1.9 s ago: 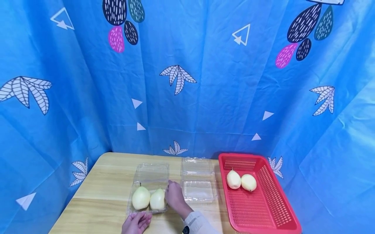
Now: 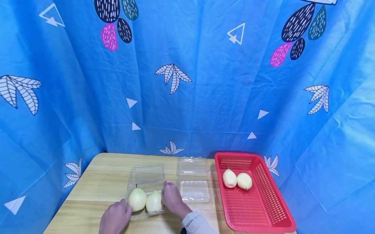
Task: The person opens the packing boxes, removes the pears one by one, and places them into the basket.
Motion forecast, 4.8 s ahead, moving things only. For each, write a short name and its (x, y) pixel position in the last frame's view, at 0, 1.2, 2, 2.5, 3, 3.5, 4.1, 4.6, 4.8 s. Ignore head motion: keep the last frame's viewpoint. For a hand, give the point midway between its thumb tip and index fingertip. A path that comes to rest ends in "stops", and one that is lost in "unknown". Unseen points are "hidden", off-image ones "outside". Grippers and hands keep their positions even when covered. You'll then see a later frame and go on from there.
pale yellow pear: (154, 202) (154, 202) (154, 202) (153, 201) (153, 201) (152, 200) (153, 196) (153, 192) (155, 190)
right hand: (161, 188) (161, 187) (153, 195) (152, 201) (150, 201) (149, 203) (151, 196) (150, 192) (151, 191)

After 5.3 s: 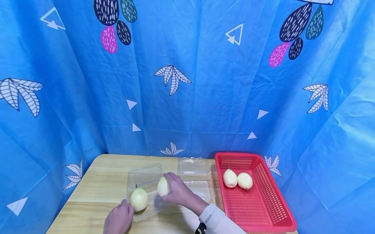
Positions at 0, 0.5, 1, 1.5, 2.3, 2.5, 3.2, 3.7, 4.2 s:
pale yellow pear: (164, 187) (176, 183) (185, 176) (200, 172) (223, 170) (227, 170) (239, 175) (244, 177) (245, 179)
right hand: (161, 187) (173, 183) (182, 176) (197, 171) (220, 169) (226, 170) (237, 174) (243, 176) (243, 178)

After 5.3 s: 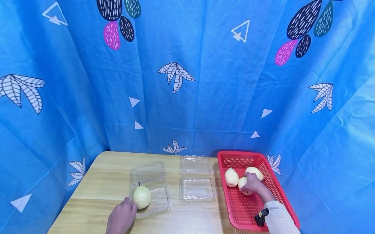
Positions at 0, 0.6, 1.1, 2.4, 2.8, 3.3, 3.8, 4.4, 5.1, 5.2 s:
pale yellow pear: (245, 185) (252, 187) stops
right hand: (241, 183) (237, 174) (225, 166) (180, 171) (171, 175) (161, 183) (153, 188) (145, 194) (138, 197) (137, 197)

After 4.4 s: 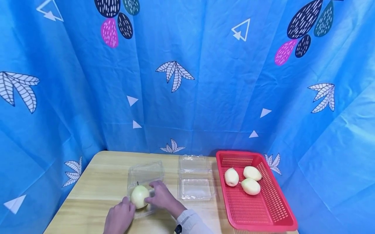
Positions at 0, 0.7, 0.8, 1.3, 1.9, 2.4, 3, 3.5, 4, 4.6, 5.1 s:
pale yellow pear with stem: (140, 196) (139, 195) (138, 195) (138, 195) (140, 194) (141, 194) (152, 183) (164, 175) (174, 175) (185, 170) (195, 169)
right hand: (143, 194) (136, 197) (135, 197) (135, 197) (136, 197) (138, 196) (150, 185) (163, 177) (172, 175) (182, 172) (193, 169)

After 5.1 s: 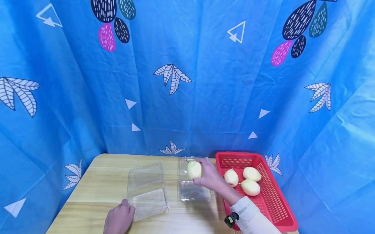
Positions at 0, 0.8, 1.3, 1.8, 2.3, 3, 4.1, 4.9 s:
pale yellow pear with stem: (195, 170) (209, 173) (221, 173) (231, 175) (239, 179) (244, 184) (237, 190) (239, 193)
right hand: (192, 171) (206, 173) (218, 173) (229, 176) (236, 180) (243, 184) (236, 191) (236, 192)

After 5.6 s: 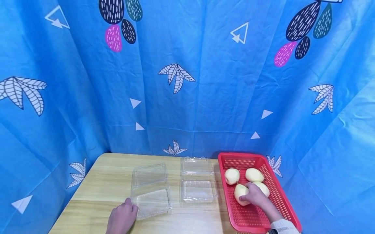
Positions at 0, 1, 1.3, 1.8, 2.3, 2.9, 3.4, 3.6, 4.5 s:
right hand: (240, 193) (241, 184) (234, 179) (219, 172) (203, 175) (183, 183) (173, 190) (171, 192) (170, 191)

